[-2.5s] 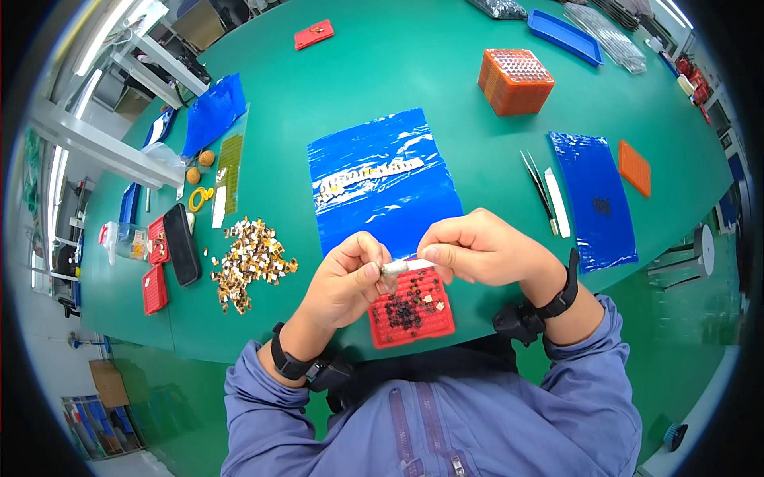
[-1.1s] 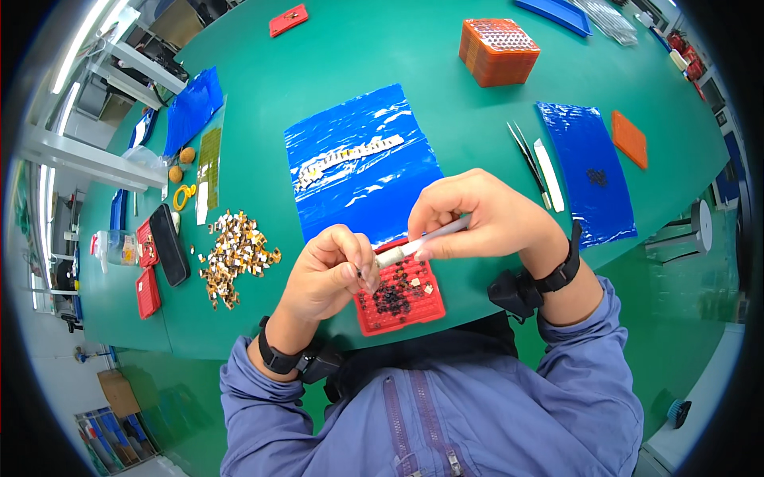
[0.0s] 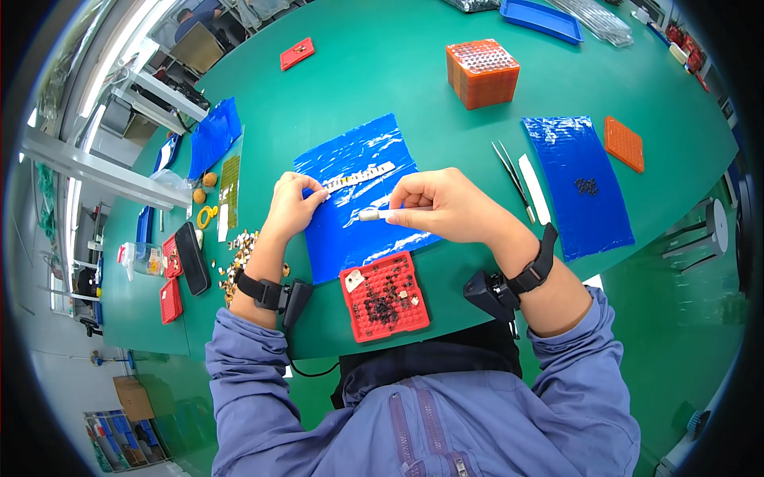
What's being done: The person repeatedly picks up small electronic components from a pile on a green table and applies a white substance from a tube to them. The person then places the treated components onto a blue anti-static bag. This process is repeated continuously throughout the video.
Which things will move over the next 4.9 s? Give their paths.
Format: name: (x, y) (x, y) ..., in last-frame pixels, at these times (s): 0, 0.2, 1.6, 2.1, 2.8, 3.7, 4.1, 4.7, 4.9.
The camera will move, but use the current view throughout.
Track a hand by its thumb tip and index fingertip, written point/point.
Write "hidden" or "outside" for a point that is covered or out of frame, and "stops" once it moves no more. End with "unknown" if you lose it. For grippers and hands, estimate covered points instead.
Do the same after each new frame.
white pen-like tube tool: (383, 215) (384, 214) (385, 215) (385, 215) (398, 212) (405, 194) (383, 181) (383, 201) (377, 211)
left hand: (324, 194)/(320, 192) (324, 194)/(319, 194) (317, 196)/(312, 193) (321, 195)/(317, 191) (322, 198)/(316, 193) (301, 281)/(300, 261) (291, 279)/(290, 275) (265, 275)/(262, 266) (273, 285)/(268, 277)
right hand: (393, 219)/(398, 212) (394, 220)/(399, 212) (394, 220)/(403, 213) (394, 219)/(403, 213) (404, 215)/(413, 211) (414, 197)/(416, 196) (386, 185)/(387, 180) (390, 205)/(390, 200) (386, 217)/(389, 213)

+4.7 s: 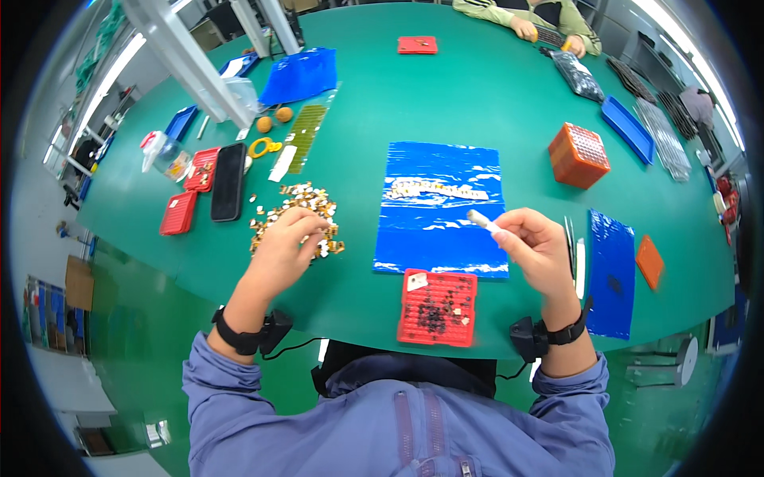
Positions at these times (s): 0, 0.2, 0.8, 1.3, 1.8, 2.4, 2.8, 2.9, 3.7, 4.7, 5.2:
white pen-like tube tool: (491, 227) (479, 232) (463, 252) (455, 273) (455, 272) (463, 278) (461, 279) (463, 277) (469, 282) (473, 213) (471, 219)
small gold and white component: hidden hidden (321, 230) (390, 275) (430, 269) (431, 280) (431, 280) (431, 279) (440, 292) (413, 184) (410, 185)
left hand: (322, 237)/(324, 227) (318, 250)/(317, 240) (317, 234)/(311, 234) (377, 277)/(385, 273) (424, 263)/(422, 255) (427, 276)/(422, 270) (424, 273)/(419, 268) (426, 275)/(421, 268) (436, 290)/(432, 284) (409, 186)/(403, 182) (406, 188)/(401, 183)
right hand: (496, 233)/(496, 229) (486, 241)/(487, 238) (468, 257)/(471, 253) (460, 280)/(454, 268) (468, 271)/(467, 272) (469, 279)/(471, 274) (472, 277)/(469, 276) (474, 275)/(469, 273) (479, 283)/(480, 279) (483, 217)/(483, 219) (480, 223)/(482, 222)

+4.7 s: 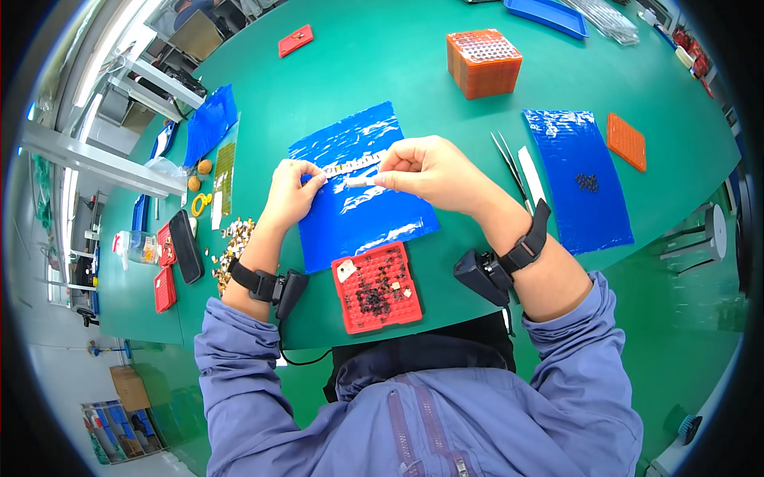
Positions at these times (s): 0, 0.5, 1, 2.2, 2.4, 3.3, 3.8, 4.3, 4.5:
white pen-like tube tool: (369, 181) (370, 187) (371, 187) (372, 226) (372, 227) (363, 244) (366, 249) (364, 249) (371, 253)
small gold and white component: hidden hidden hidden (274, 254) (277, 246) (336, 254) (333, 261) (335, 260) (342, 267)
left hand: (323, 179)/(317, 178) (322, 182)/(316, 179) (280, 183)/(276, 178) (274, 260)/(267, 259) (276, 255)/(272, 252) (323, 248)/(327, 248) (322, 253)/(325, 253) (324, 257)/(326, 256) (335, 264)/(332, 263)
right hand: (379, 180)/(386, 181) (378, 188)/(387, 184) (381, 185)/(387, 185) (380, 224)/(386, 221) (378, 235)/(380, 228) (369, 240)/(373, 240) (371, 244)/(375, 244) (367, 244)/(380, 250) (372, 244)/(392, 255)

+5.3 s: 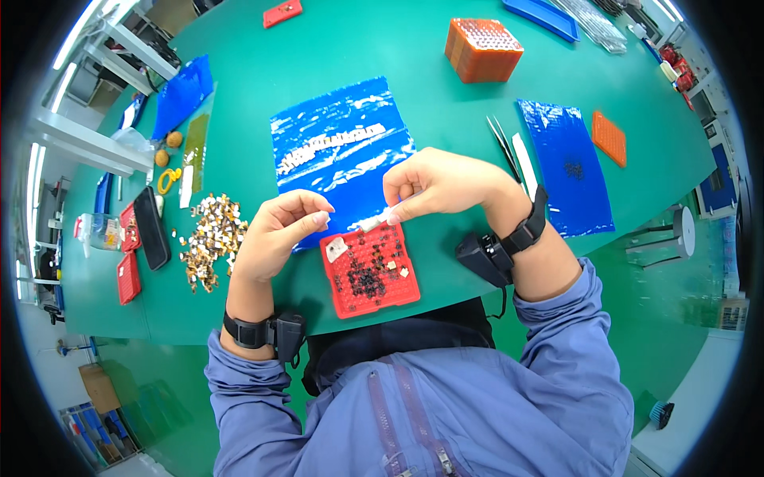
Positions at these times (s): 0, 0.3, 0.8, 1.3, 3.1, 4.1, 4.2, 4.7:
white pen-like tube tool: (381, 218) (373, 212) (372, 217) (374, 211) (365, 213) (371, 229) (373, 230) (382, 239)
small gold and white component: (330, 216) (305, 175) (315, 147) hidden hidden hidden hidden hidden
small gold and white component: hidden hidden hidden hidden (328, 226) (337, 243) (339, 244) (356, 257)
left hand: (324, 217)/(329, 211) (300, 179)/(299, 174) (311, 152)/(305, 149) (283, 153)/(274, 139) (314, 220)/(316, 221) (329, 238)/(326, 238) (333, 238)/(329, 239) (349, 252)/(343, 251)
right hand: (392, 224)/(401, 211) (380, 220)/(397, 205) (379, 220)/(390, 205) (383, 214)/(392, 201) (369, 214)/(373, 214) (381, 229)/(382, 225) (379, 226)/(383, 223) (392, 241)/(399, 232)

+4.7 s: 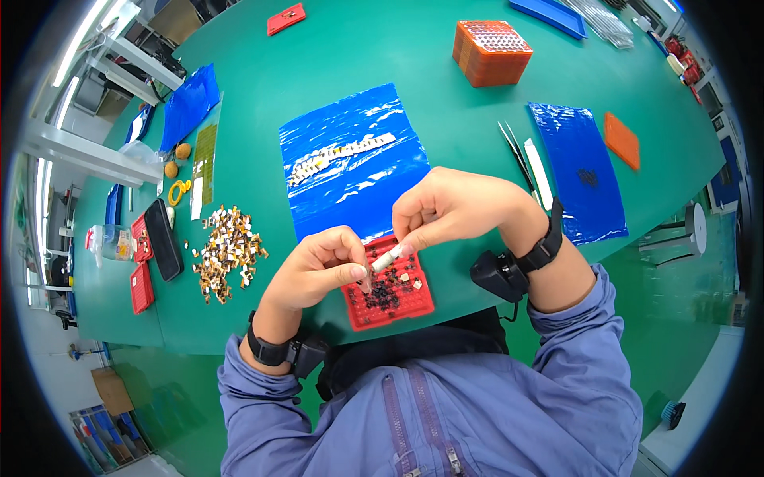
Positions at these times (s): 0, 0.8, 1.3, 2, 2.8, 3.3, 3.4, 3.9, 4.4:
white pen-like tube tool: (395, 253) (381, 238) (381, 237) (383, 237) (385, 234) (378, 237) (374, 233) (377, 225) (374, 233)
small gold and white component: (369, 271) (326, 159) (330, 153) hidden hidden hidden hidden hidden hidden
small gold and white component: hidden hidden hidden hidden (259, 241) (319, 253) (334, 247) (345, 231) (343, 244)
left hand: (362, 266)/(356, 265) (324, 166)/(317, 165) (325, 159)/(318, 155) (254, 245)/(247, 237) (255, 244)/(245, 241) (306, 252)/(309, 246) (326, 246)/(328, 242) (334, 227)/(333, 223) (333, 239)/(330, 236)
right hand: (405, 255)/(412, 244) (393, 240)/(399, 229) (393, 239)/(398, 226) (393, 238)/(403, 226) (394, 233)/(404, 222) (388, 245)/(391, 235) (386, 240)/(387, 235) (386, 219)/(390, 229) (383, 232)/(385, 231)

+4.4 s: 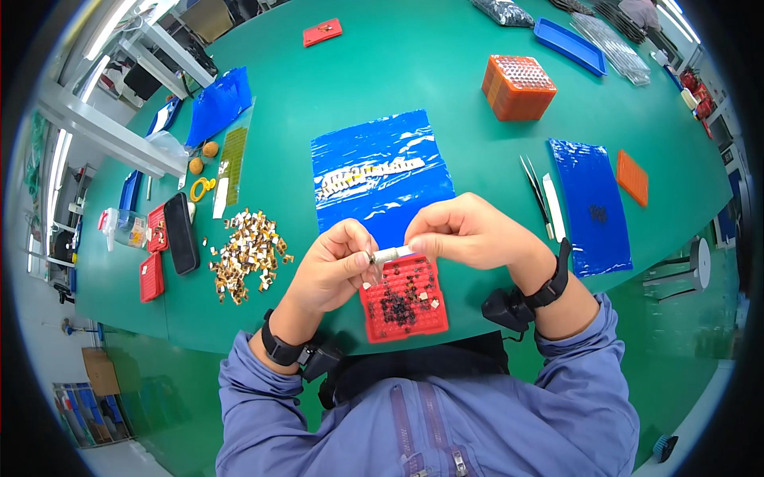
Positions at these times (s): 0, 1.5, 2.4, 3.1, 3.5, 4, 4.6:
white pen-like tube tool: (402, 252) (418, 265) (420, 246) (414, 225) (417, 170) (420, 163) (416, 171)
small gold and white component: (371, 259) (384, 278) (394, 297) (394, 287) (373, 249) (362, 179) (367, 172)
left hand: (363, 253)/(359, 250) (375, 277)/(370, 270) (391, 306)/(390, 293) (387, 287)/(384, 280) (366, 243)/(363, 240) (359, 183)/(351, 180) (361, 175)/(355, 166)
right hand: (412, 251)/(413, 251) (422, 264)/(424, 261) (424, 258)/(447, 247) (422, 232)/(427, 226) (425, 177)/(422, 189) (423, 169)/(422, 177) (422, 178)/(424, 186)

